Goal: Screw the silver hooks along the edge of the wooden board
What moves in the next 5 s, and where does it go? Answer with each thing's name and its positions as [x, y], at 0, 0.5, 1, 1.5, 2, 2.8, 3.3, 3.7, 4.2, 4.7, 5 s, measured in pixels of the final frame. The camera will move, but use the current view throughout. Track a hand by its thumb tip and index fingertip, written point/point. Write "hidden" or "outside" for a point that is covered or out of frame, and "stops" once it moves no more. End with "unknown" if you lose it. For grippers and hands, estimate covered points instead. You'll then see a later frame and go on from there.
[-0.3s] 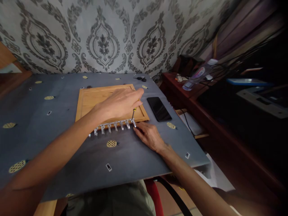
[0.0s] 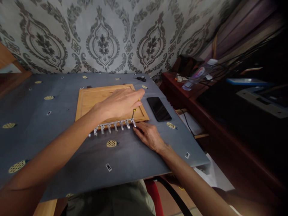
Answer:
yellow-handled screwdriver: [135, 109] [136, 109] [137, 106] [127, 102] [44, 97] [66, 117] stops
left hand: [139, 102]/[136, 103] [142, 103]/[137, 102] [142, 101]/[136, 100] [129, 97]/[126, 97] [45, 99]/[39, 101] [62, 115]/[63, 117] [67, 109]/[69, 111] [64, 109]/[67, 110] [105, 106]/[105, 106] [124, 113]/[124, 114] [131, 117]/[133, 119]

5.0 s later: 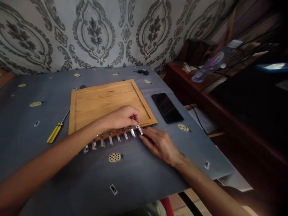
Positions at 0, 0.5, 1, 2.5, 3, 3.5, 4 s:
left hand: [135, 123]/[138, 126] [133, 124]/[138, 128] [134, 125]/[138, 127] [133, 124]/[135, 133] [129, 123]/[136, 131] stops

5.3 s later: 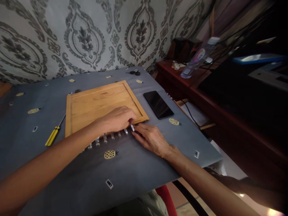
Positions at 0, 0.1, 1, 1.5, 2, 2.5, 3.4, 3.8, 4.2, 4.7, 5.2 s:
yellow-handled screwdriver: [56, 129] [56, 129] [56, 129] [56, 129] hidden hidden hidden hidden [113, 106] [116, 107] [120, 108]
left hand: [126, 123]/[129, 127] [126, 123]/[129, 127] [127, 123]/[129, 126] [128, 123]/[130, 128] [86, 116]/[90, 115] [26, 142]/[33, 139] unknown

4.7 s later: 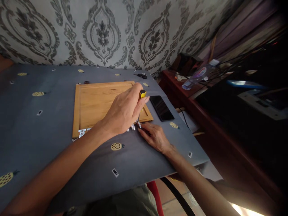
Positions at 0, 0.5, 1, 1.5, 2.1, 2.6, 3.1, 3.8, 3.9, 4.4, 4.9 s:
yellow-handled screwdriver: [142, 102] [142, 104] [142, 103] [142, 104] [142, 106] [144, 105] [150, 103] [152, 103] stops
left hand: [147, 97]/[140, 102] [146, 101]/[141, 105] [145, 101]/[141, 105] [143, 102]/[143, 104] [144, 103]/[145, 104] [145, 104]/[149, 100] [154, 102]/[154, 99] [155, 102]/[155, 101] [153, 102]/[156, 100] [156, 103]/[156, 101] [156, 102]/[155, 101]

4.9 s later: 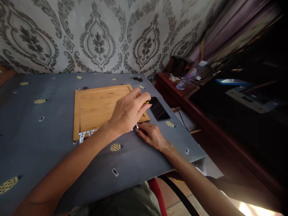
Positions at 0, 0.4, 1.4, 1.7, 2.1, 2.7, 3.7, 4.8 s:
yellow-handled screwdriver: [145, 104] [145, 104] [146, 109] [144, 110] [147, 102] [151, 103] hidden hidden

